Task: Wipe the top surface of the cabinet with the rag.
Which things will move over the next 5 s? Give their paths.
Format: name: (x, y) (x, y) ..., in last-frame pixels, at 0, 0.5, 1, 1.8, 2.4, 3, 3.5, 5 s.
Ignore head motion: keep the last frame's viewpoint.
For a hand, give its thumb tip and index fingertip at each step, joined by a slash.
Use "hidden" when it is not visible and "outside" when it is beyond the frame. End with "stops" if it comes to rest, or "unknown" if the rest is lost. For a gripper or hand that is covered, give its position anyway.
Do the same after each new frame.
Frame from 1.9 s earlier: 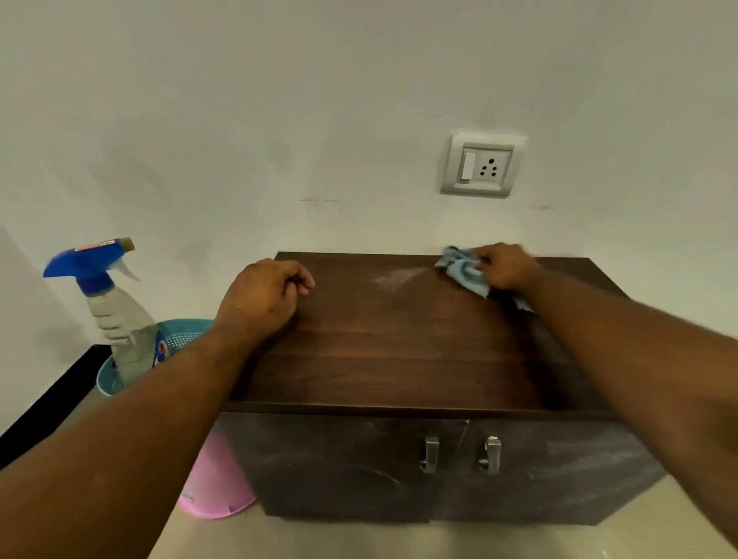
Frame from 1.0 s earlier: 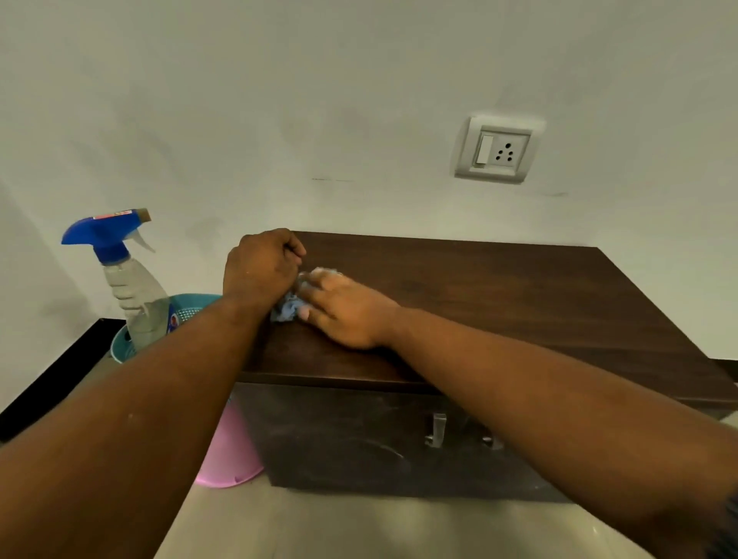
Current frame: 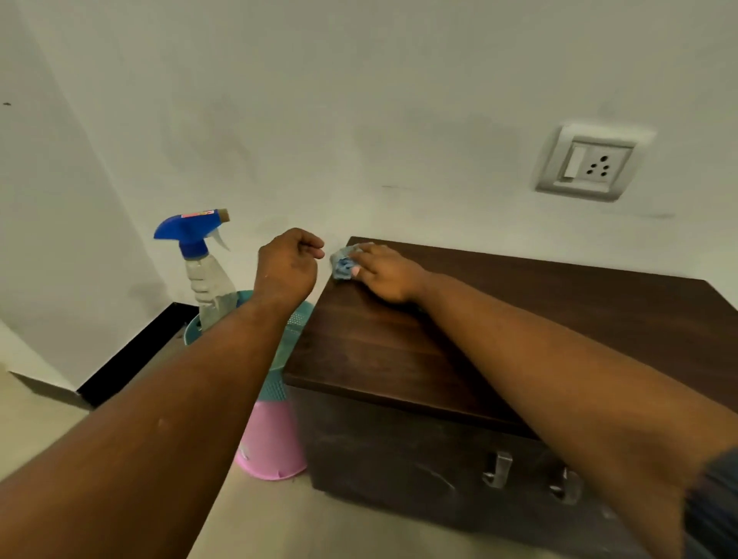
light blue rag: (344, 264) (376, 391) (335, 321) (622, 275) (437, 271) (612, 290) (350, 311) (461, 305)
left hand: (296, 256)/(318, 245) (326, 260)/(348, 256) (351, 233)/(375, 231) (382, 270)/(410, 272) (404, 259)/(433, 261) (382, 245)/(410, 248) (351, 243)/(378, 246) (346, 258)/(374, 263)
right hand: (355, 268)/(353, 252) (417, 398)/(383, 362) (342, 348)/(336, 314) (629, 278)/(636, 264) (446, 280)/(437, 263) (624, 305)/(624, 290) (362, 331)/(357, 303) (478, 323)/(467, 298)

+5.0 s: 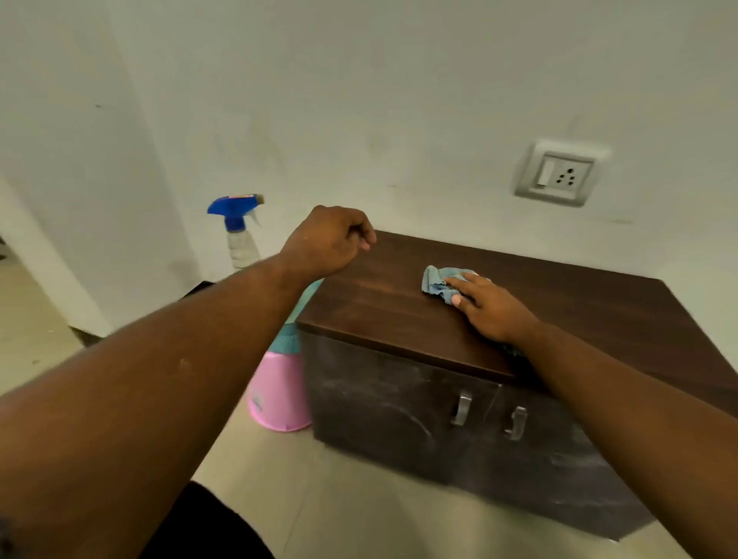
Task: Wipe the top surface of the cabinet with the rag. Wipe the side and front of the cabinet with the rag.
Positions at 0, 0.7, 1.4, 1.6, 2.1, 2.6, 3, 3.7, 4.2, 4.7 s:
light blue rag: (442, 282) (292, 365) (294, 374) (299, 423) (356, 465) (333, 457) (341, 452) (430, 493) (333, 440) (331, 426)
left hand: (350, 233)/(371, 239) (288, 245)/(303, 250) (277, 247)/(295, 250) (266, 261)/(283, 264) (265, 255)/(287, 257) (285, 248)/(307, 252) (285, 241)/(303, 245) (310, 236)/(326, 243) (308, 233)/(329, 236) (303, 225)/(323, 230)
right hand: (453, 296)/(448, 277) (325, 381)/(297, 365) (327, 383)/(301, 368) (312, 438)/(292, 418) (388, 483)/(381, 470) (350, 464)/(340, 441) (355, 471)/(348, 441) (438, 488)/(440, 475) (354, 458)/(341, 437) (350, 447)/(331, 433)

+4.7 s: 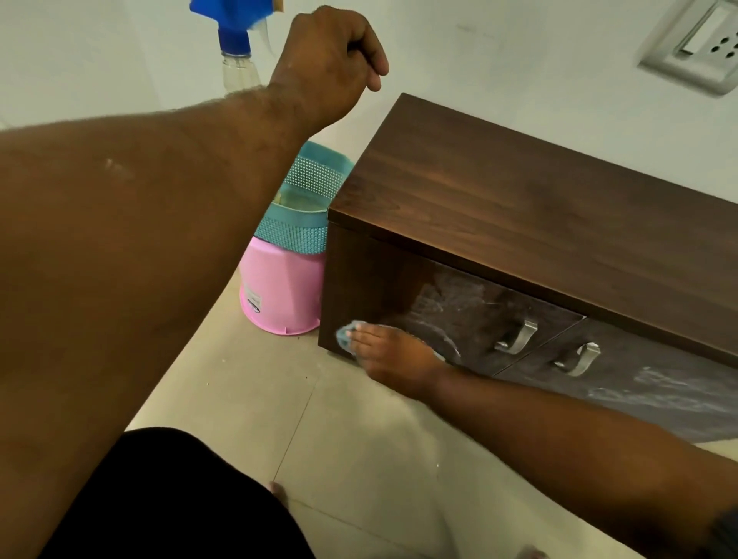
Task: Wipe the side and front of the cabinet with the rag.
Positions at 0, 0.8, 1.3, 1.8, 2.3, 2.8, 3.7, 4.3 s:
light blue rag: (348, 335) (321, 308) (400, 360) (361, 317) (442, 395) (458, 401) (585, 420) (642, 371)
left hand: (353, 56)/(378, 72) (350, 67)/(380, 80) (331, 56)/(365, 66) (316, 54)/(341, 64) (389, 68)/(421, 81) (424, 86)/(448, 102) (537, 140)/(563, 162) (598, 155)/(632, 174)
right hand: (369, 359)/(349, 342) (333, 327)/(317, 299) (418, 373)/(403, 354) (395, 335)/(370, 313) (472, 456)/(457, 431) (464, 421)/(442, 409) (619, 450)/(601, 426) (706, 399)/(687, 375)

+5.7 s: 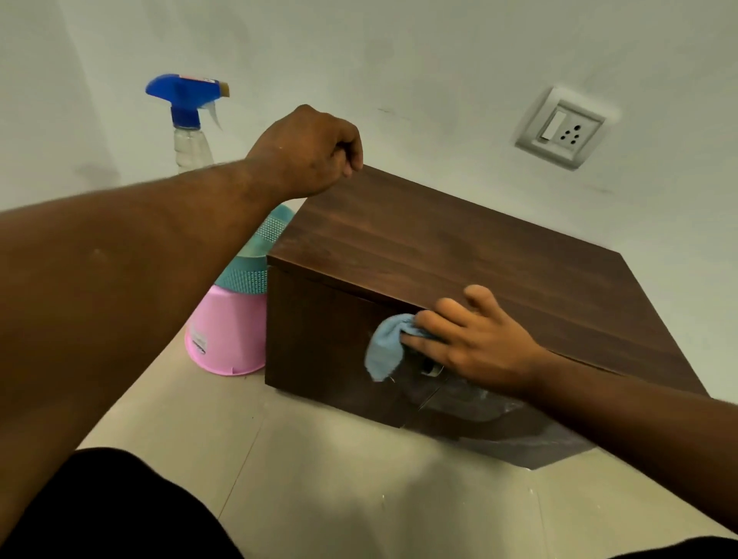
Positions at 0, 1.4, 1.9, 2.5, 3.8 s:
light blue rag: (389, 343) (408, 359) (403, 389) (556, 429) (604, 382)
left hand: (338, 148)/(358, 164) (394, 388)/(385, 384) (405, 390)/(402, 396) (555, 438)/(560, 441) (567, 360)/(549, 339)
right hand: (438, 335)/(407, 323) (440, 354)/(422, 357) (483, 422)/(465, 416) (558, 442)/(573, 437) (627, 409)/(599, 376)

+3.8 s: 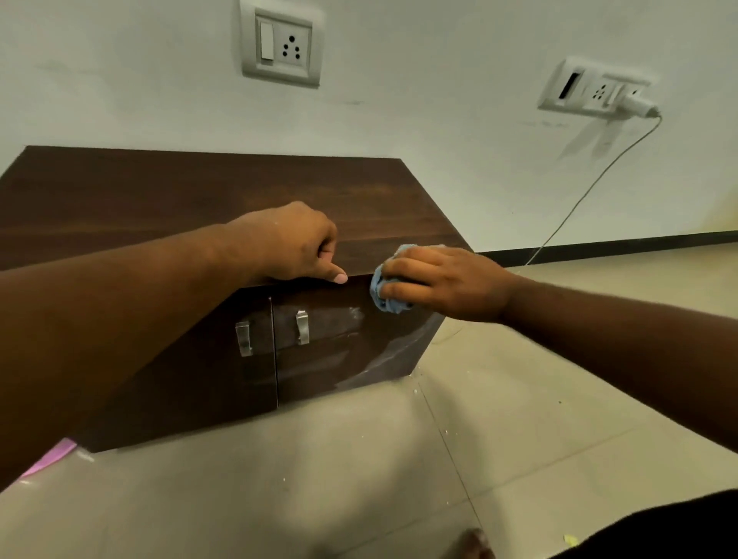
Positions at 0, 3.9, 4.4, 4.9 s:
light blue rag: (390, 286) (341, 375) (357, 354) (374, 331)
left hand: (348, 281)/(327, 268) (285, 282)/(317, 261) stops
right hand: (416, 299)/(381, 283) (345, 372)/(350, 368) unknown

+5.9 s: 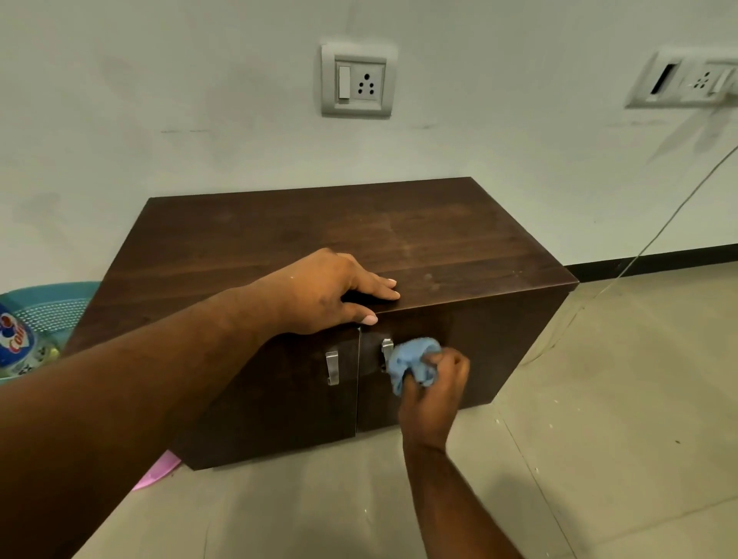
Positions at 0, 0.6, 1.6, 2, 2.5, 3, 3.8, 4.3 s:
light blue rag: (413, 362) (397, 388) (351, 377) (322, 376) (320, 387) (321, 394) (324, 394) (408, 381)
left hand: (373, 315)/(403, 287) (372, 316)/(403, 289) (311, 305)/(326, 260) (326, 299)/(338, 262) (330, 327)/(350, 272) (330, 332)/(362, 274) (330, 331)/(363, 280) (339, 331)/(373, 275)
right hand: (410, 367)/(422, 357) (399, 391)/(407, 381) (360, 373)/(360, 371) (320, 379)/(340, 365) (331, 358)/(336, 372) (320, 386)/(328, 372) (334, 390)/(332, 374) (418, 371)/(415, 366)

